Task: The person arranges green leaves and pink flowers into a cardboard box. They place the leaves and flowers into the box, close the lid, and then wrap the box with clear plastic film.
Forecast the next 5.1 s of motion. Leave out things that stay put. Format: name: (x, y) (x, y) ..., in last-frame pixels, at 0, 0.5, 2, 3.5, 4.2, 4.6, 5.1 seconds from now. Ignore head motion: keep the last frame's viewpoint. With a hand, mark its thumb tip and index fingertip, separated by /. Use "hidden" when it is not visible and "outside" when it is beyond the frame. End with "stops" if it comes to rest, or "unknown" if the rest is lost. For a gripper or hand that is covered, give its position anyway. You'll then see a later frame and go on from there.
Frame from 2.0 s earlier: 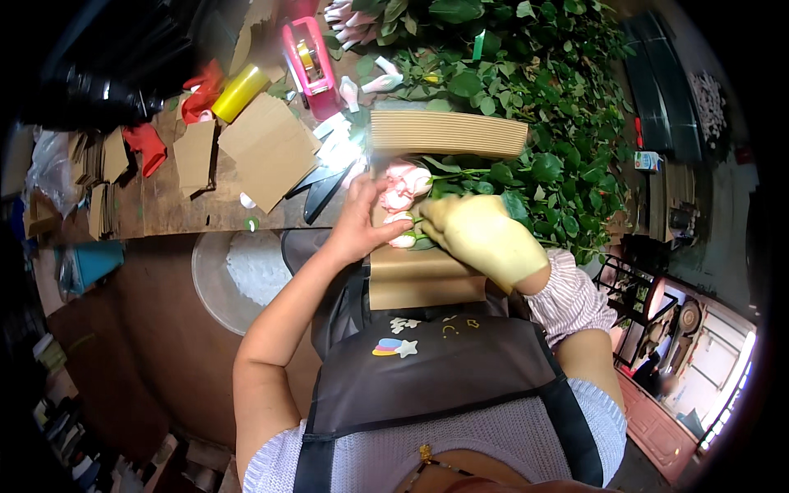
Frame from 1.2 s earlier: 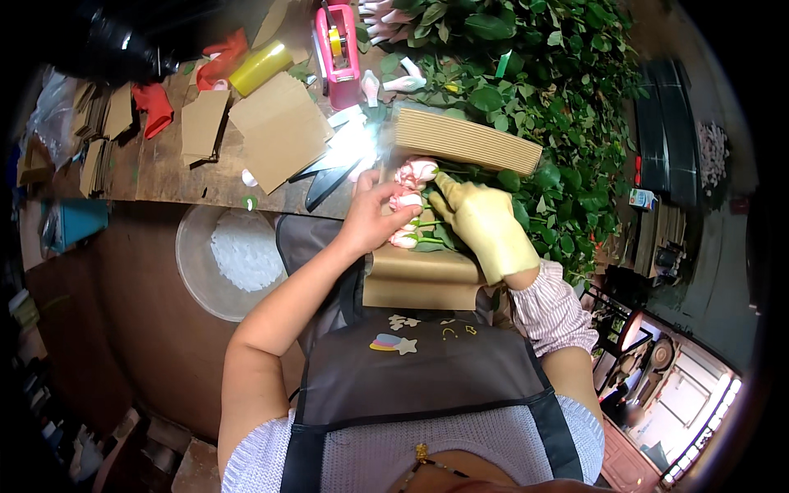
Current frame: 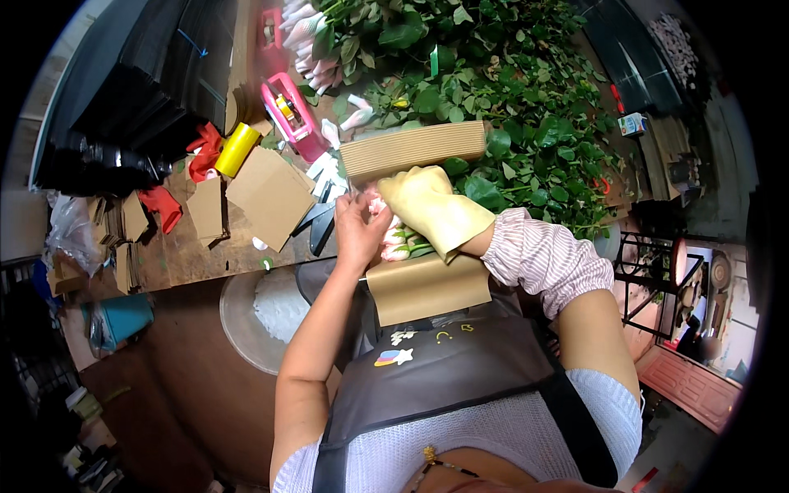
bunch of pink roses: (390, 229) (383, 214) hidden hidden hidden hidden hidden
square cardboard sheet: (272, 196) (272, 196) (272, 196) (388, 225) stops
left hand: (392, 211)/(375, 199) (381, 206)/(370, 190) (434, 239)/(431, 189) (390, 244)/(388, 236) (390, 242)/(390, 232) stops
right hand: (402, 200)/(402, 194) (421, 223)/(419, 205) (337, 244)/(340, 226) (409, 143)/(410, 133) (468, 118)/(471, 91) (459, 61)/(442, 52) (548, 91)/(537, 80)

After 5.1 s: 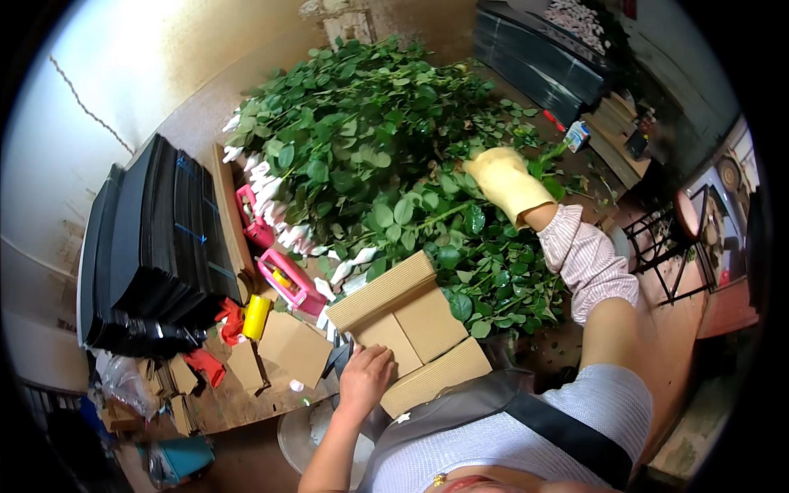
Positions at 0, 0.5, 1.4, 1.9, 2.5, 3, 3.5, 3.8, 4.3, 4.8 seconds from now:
leafy rose stem: (432, 221) (408, 196) (450, 331) (461, 335) stops
leafy rose stem: hidden hidden hidden hidden (393, 211) (364, 151) (370, 132) (403, 174) (464, 301) (461, 317)
left hand: (391, 363)/(389, 352) (394, 366)/(386, 348) (386, 388)/(396, 367) (388, 389)/(397, 365) (388, 383)/(390, 363) (389, 382)/(387, 369) (389, 376)/(389, 362) (388, 378)/(385, 363) (399, 382)/(379, 335) (396, 385)/(400, 357)
right hand: (479, 175)/(468, 170) (444, 193)/(439, 190) (364, 135)/(360, 129) (400, 114)/(383, 103) (430, 213)/(422, 212) (392, 141)/(390, 137) (440, 130)/(410, 123) (526, 197)/(480, 175) (531, 273)/(505, 276) (527, 281)/(510, 281)

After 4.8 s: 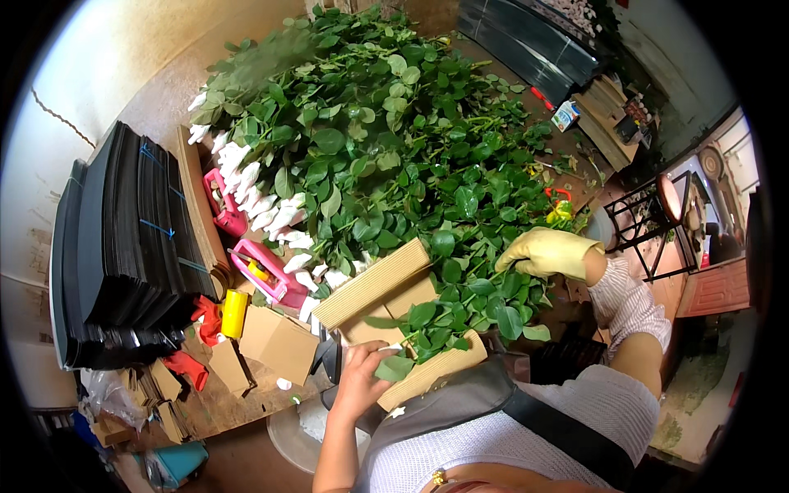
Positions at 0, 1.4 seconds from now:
left hand: (391, 380)/(393, 351) (382, 354)/(364, 333)
right hand: (522, 267)/(504, 267) (481, 212)/(456, 218)

